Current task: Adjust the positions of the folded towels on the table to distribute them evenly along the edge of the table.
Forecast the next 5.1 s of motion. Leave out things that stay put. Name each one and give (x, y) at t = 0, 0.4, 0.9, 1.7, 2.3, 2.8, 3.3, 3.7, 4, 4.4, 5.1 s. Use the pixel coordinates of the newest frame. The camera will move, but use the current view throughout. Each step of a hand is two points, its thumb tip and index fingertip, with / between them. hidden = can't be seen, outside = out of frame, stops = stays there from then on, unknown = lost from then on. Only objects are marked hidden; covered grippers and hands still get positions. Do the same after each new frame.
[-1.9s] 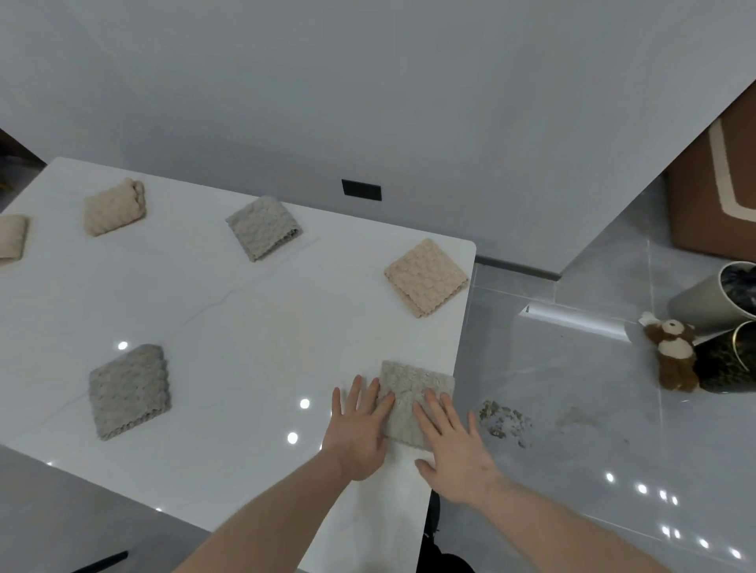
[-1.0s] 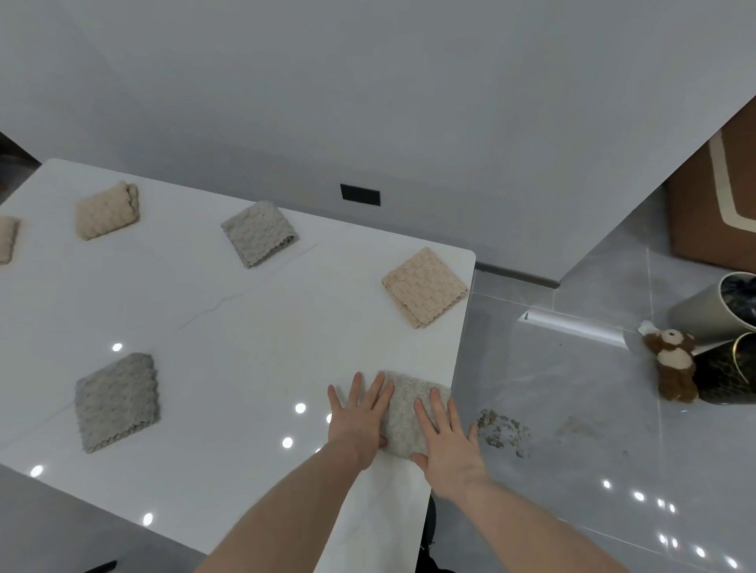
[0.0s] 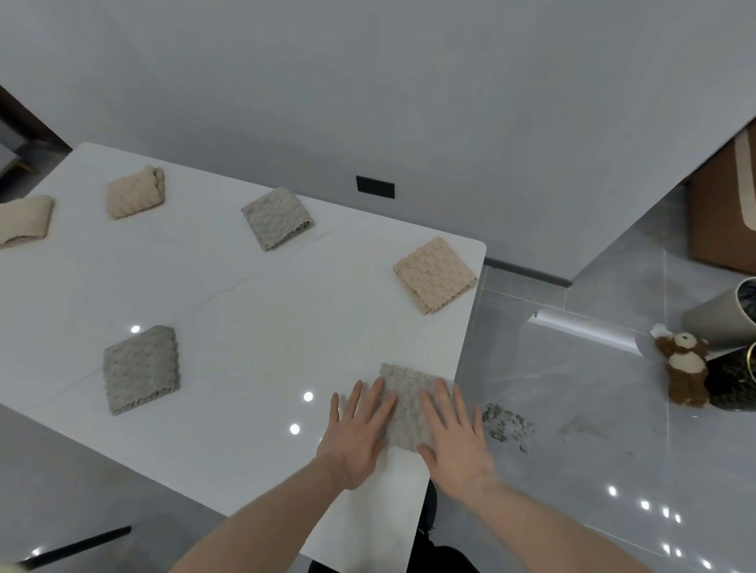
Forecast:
gray textured folded towel: (142, 369) (142, 369) (142, 369) (142, 369) (142, 369) (163, 375) (157, 365) (156, 367) (168, 365) (147, 379) (133, 375)
left hand: (379, 432)/(388, 389) (367, 425)/(387, 382) (272, 458)/(283, 411) (104, 450)/(130, 399) (75, 372)/(119, 330) (103, 369)/(134, 337) (82, 374)/(120, 336) (100, 363)/(129, 329) (114, 366)/(140, 328) (88, 385)/(116, 345) (60, 379)/(81, 341)
right hand: (422, 442)/(428, 389) (417, 437)/(427, 386) (353, 459)/(358, 402) (205, 466)/(223, 412) (133, 410)/(165, 371) (105, 419)/(153, 385) (132, 396)/(151, 348) (106, 411)/(132, 369) (125, 392)/(155, 360) (116, 410)/(136, 370) (117, 387)/(128, 343)

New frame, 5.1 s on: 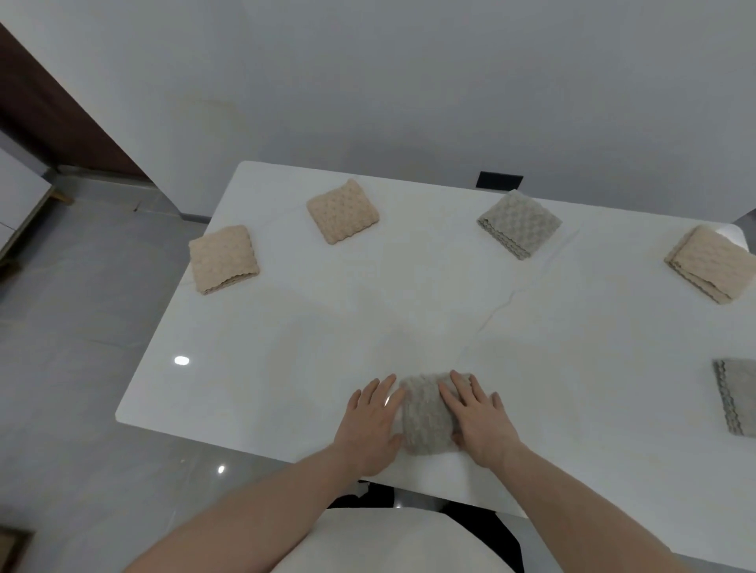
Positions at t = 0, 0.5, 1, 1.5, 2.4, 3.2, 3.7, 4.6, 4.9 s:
gray textured folded towel: (433, 412) (424, 432) (426, 433) (419, 445) (418, 443) (423, 443) stops
left hand: (400, 430)/(402, 384) (393, 444)/(403, 397) (404, 456)/(408, 402) (390, 466)/(404, 413) (384, 447)/(405, 405) (388, 461)/(412, 412) (388, 469)/(407, 429) (350, 473)/(371, 428) (270, 484)/(291, 427)
right hand: (453, 429)/(443, 379) (436, 455)/(449, 394) (445, 466)/(433, 410) (435, 486)/(430, 423) (432, 475)/(450, 411) (439, 481)/(453, 422) (447, 479)/(454, 420) (463, 493)/(444, 439) (378, 481)/(371, 423)

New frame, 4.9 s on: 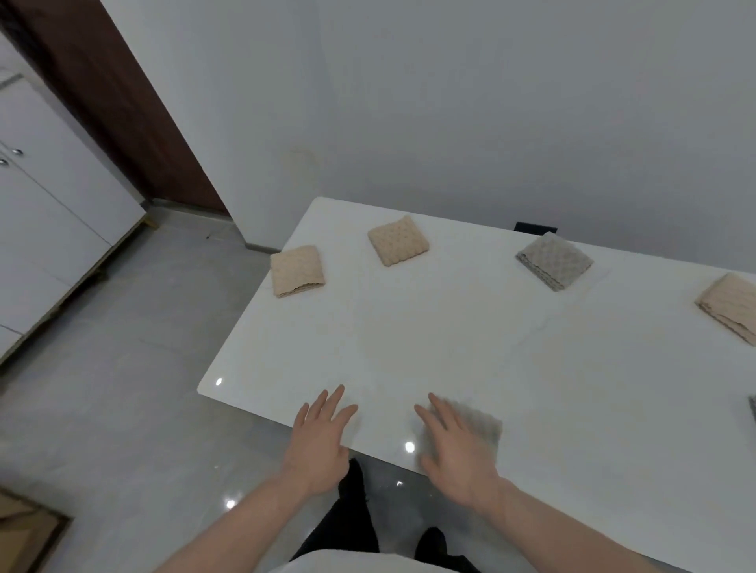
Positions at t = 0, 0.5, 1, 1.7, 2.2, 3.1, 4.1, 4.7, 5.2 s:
left hand: (334, 441)/(352, 398) (243, 370)/(267, 337) (224, 333)/(243, 304) (196, 281)/(225, 258) (213, 268)/(245, 245) (254, 262)/(289, 253) (265, 267)/(289, 251) (269, 275)/(288, 254) (264, 274)/(281, 249)
right hand: (425, 451)/(420, 403) (323, 387)/(336, 349) (295, 355)/(313, 321) (241, 317)/(268, 291) (246, 311)/(277, 289) (265, 289)/(294, 273) (276, 288)/(294, 265) (293, 297)/(303, 266) (277, 277)/(301, 258)

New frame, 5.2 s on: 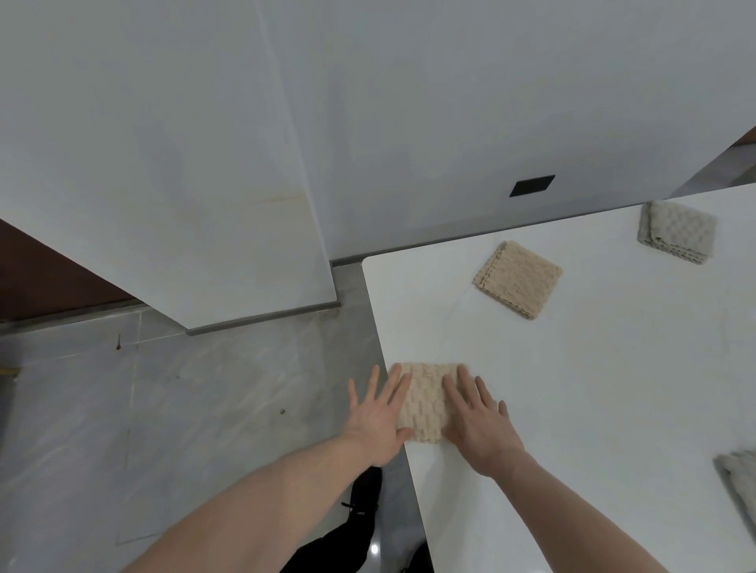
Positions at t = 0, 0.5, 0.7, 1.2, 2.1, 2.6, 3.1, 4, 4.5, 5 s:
left hand: (411, 425)/(405, 373) (422, 423)/(403, 376) (422, 417)/(402, 371) (422, 412)/(410, 367) (417, 418)/(421, 375) (412, 384)/(415, 349) (415, 426)/(416, 372) (414, 431)/(420, 384) (411, 439)/(421, 396) (475, 546)/(469, 481)
right hand: (443, 423)/(451, 375) (465, 409)/(440, 356) (465, 410)/(439, 360) (456, 419)/(444, 372) (457, 416)/(439, 378) (443, 391)/(437, 350) (437, 418)/(436, 369) (462, 426)/(454, 380) (477, 448)/(477, 422) (535, 536)/(531, 464)

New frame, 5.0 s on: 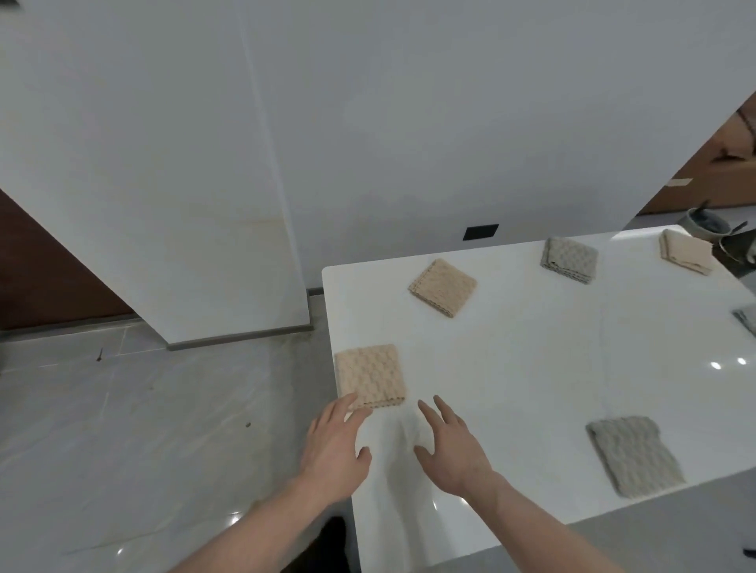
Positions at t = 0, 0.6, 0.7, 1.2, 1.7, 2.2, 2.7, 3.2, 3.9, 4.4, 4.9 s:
left hand: (368, 442)/(370, 400) (445, 410)/(450, 372) (475, 402)/(477, 364) (643, 427)/(627, 385) (724, 378)/(709, 343) outside outside outside/(741, 273) (710, 265)/(697, 243) (687, 259)/(679, 244) (710, 259)/(685, 246)
right hand: (418, 444)/(422, 397) (515, 424)/(523, 375) (545, 418)/(550, 369) (715, 415)/(701, 366) outside outside outside outside (726, 268)/(712, 245) (707, 261)/(695, 245) (720, 253)/(702, 237)

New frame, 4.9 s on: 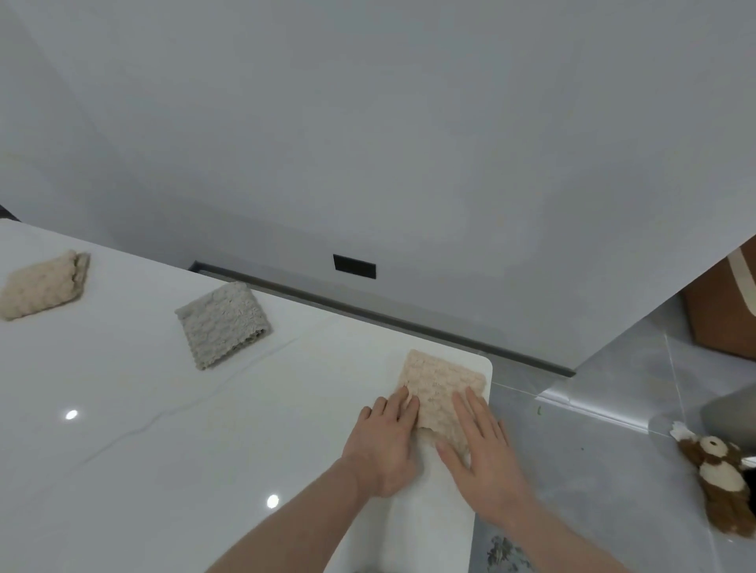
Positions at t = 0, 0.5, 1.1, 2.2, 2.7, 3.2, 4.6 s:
left hand: (410, 441)/(414, 395) (421, 411)/(421, 370) (419, 396)/(419, 363) (416, 399)/(415, 362) (415, 403)/(417, 369) (348, 466)/(357, 412) outside
right hand: (439, 441)/(454, 394) (443, 420)/(455, 380) (457, 420)/(470, 380) (457, 405)/(469, 369) (463, 436)/(472, 397) (461, 473)/(478, 418) outside

